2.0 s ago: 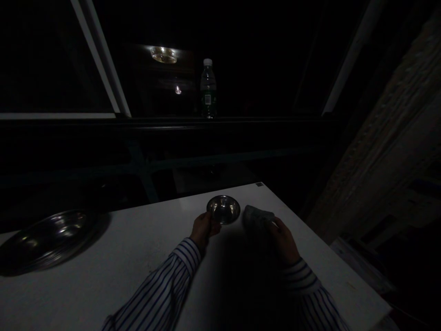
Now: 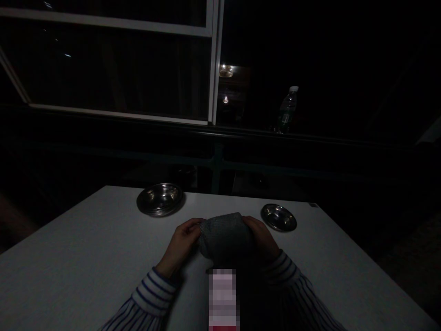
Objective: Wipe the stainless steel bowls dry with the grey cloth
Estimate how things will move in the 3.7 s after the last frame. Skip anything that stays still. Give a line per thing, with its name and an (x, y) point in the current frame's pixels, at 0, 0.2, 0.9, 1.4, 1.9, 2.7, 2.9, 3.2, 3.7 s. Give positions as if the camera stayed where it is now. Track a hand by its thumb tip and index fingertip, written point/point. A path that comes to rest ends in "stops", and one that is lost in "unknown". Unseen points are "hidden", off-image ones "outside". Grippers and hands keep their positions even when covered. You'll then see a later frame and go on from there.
grey cloth: (225, 238) (217, 236) (220, 239) (211, 239) (204, 245) (204, 230) (211, 241) (211, 246) (211, 246)
left hand: (206, 227)/(208, 219) (200, 221)/(205, 218) (196, 219)/(201, 223) (197, 221)/(204, 223) (201, 229)/(204, 225) (144, 218)/(146, 220) (153, 221)/(156, 224) (148, 218)/(150, 221) (139, 205)/(142, 205)
right hand: (242, 220)/(239, 226) (237, 219)/(236, 226) (227, 226)/(229, 215) (226, 232)/(230, 216) (211, 232)/(209, 226) (207, 218)/(203, 213) (214, 233)/(212, 232) (207, 217)/(206, 218) (181, 194)/(179, 197)

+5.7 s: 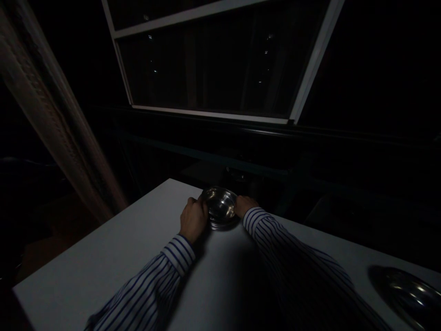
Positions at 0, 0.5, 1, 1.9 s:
grey cloth: (283, 300) (283, 300) (283, 300) (296, 307)
small stainless steel bowl: (219, 205) (219, 196) (243, 203) (262, 253)
left hand: (206, 203)/(205, 200) (204, 198)/(201, 189) (223, 207)/(215, 194) (243, 263)/(238, 247)
right hand: (236, 208)/(235, 207) (239, 199)/(237, 201) (271, 204)/(262, 201) (310, 291)/(307, 288)

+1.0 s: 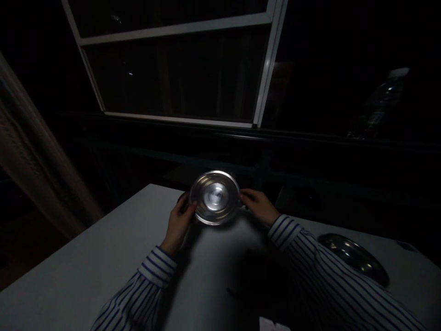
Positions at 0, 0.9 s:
small stainless steel bowl: (215, 197) (234, 237)
left hand: (198, 202)/(192, 192) (216, 246)/(213, 235)
right hand: (238, 195)/(232, 194) (274, 263)/(273, 261)

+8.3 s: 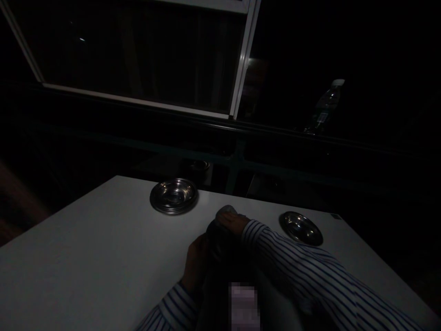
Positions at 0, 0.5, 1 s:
grey cloth: (224, 223) (217, 227) (212, 235)
small stainless steel bowl: (222, 239) (222, 236) (228, 230)
right hand: (224, 231)/(214, 221) (213, 228)/(209, 226) (206, 232)/(201, 230)

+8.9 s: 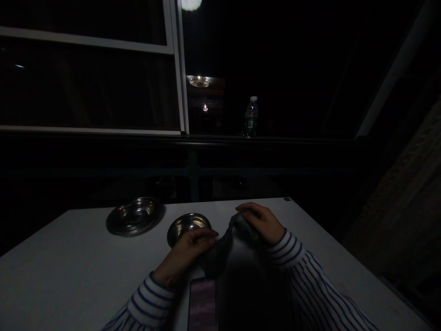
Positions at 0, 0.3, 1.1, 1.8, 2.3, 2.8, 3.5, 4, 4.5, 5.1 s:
grey cloth: (229, 241) (234, 245) (224, 227) (228, 244) (229, 249) (227, 239) (232, 242) (225, 237) (210, 226) (210, 222)
small stainless steel bowl: (189, 231) (189, 231) (189, 231) (189, 231) (189, 231) (189, 231) (190, 232) (194, 234) (199, 228) (201, 234)
left hand: (216, 238)/(219, 233) (226, 237)/(229, 230) (217, 226)/(220, 233) (204, 230)/(194, 215) (211, 228)/(217, 228) unknown
right hand: (242, 213)/(235, 210) (231, 217)/(225, 211) (220, 240)/(216, 238) (255, 215)/(254, 212) (253, 217)/(246, 211) (224, 248)/(228, 222) (233, 235)/(229, 233) (229, 236)/(223, 230) (198, 247)/(189, 232) (202, 235)/(197, 218)

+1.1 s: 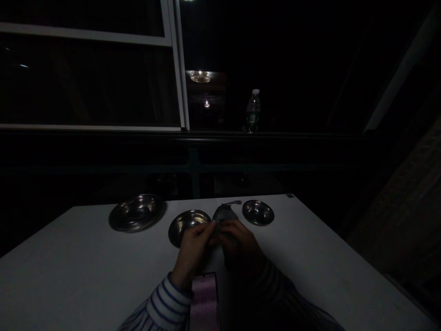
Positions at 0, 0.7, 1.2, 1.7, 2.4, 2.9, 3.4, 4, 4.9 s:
grey cloth: (225, 223) (229, 241) (229, 246) (227, 236) (233, 239) (226, 234) (211, 223) (210, 219) (204, 226)
small stainless steel bowl: (189, 228) (189, 228) (189, 228) (189, 228) (191, 228) (195, 231) (199, 225) (201, 231) (196, 239)
left hand: (217, 223)/(220, 230) (204, 226)/(195, 211) (211, 225)/(217, 225) unknown
right hand: (220, 237)/(217, 234) (256, 212)/(256, 209) (254, 214)/(247, 208) (225, 244)/(229, 218) (234, 232)/(230, 230) (229, 233)/(224, 227) (198, 244)/(190, 229) (203, 232)/(197, 215) (199, 248)/(196, 226)

